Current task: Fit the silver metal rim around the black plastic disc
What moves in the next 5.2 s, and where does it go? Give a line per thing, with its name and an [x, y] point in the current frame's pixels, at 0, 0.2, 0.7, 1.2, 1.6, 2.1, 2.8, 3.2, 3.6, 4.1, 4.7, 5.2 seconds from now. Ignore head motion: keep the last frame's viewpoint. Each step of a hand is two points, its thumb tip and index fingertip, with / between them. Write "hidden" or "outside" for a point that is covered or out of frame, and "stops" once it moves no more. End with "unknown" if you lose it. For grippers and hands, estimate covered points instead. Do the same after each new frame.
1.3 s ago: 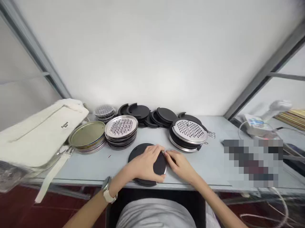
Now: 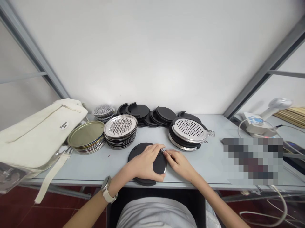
left hand: [164, 177]/[168, 149] [164, 177]/[168, 153] [164, 177]/[169, 154] [164, 177]/[169, 152] [163, 178]/[168, 154] [163, 178]/[168, 155] [163, 180]/[168, 155] [163, 179]/[169, 155] [163, 180]/[168, 156] [162, 179]/[169, 152] stops

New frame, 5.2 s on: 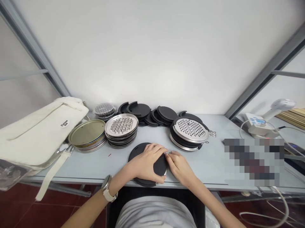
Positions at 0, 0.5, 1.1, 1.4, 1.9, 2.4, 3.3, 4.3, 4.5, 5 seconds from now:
left hand: [164, 178]/[171, 154] [164, 178]/[169, 156] [164, 178]/[170, 155] [164, 178]/[170, 155] [164, 179]/[170, 155] [163, 179]/[169, 157] [163, 178]/[171, 155] [163, 179]/[167, 158] [163, 177]/[167, 159] [163, 177]/[168, 154]

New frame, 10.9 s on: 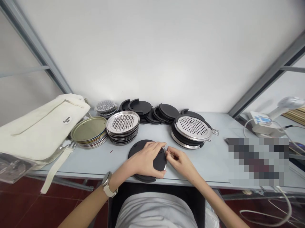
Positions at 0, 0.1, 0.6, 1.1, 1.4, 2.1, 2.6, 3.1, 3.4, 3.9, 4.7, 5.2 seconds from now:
left hand: [164, 173]/[169, 146] [164, 172]/[168, 146] [163, 172]/[168, 143] [165, 162]/[168, 145] [161, 155]/[170, 150] stops

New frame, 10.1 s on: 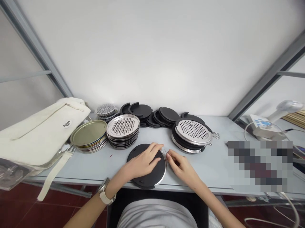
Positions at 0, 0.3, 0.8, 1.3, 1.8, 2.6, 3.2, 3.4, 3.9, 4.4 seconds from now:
left hand: [160, 158]/[166, 146] [160, 160]/[167, 152] [160, 160]/[167, 152] [160, 160]/[168, 155] stops

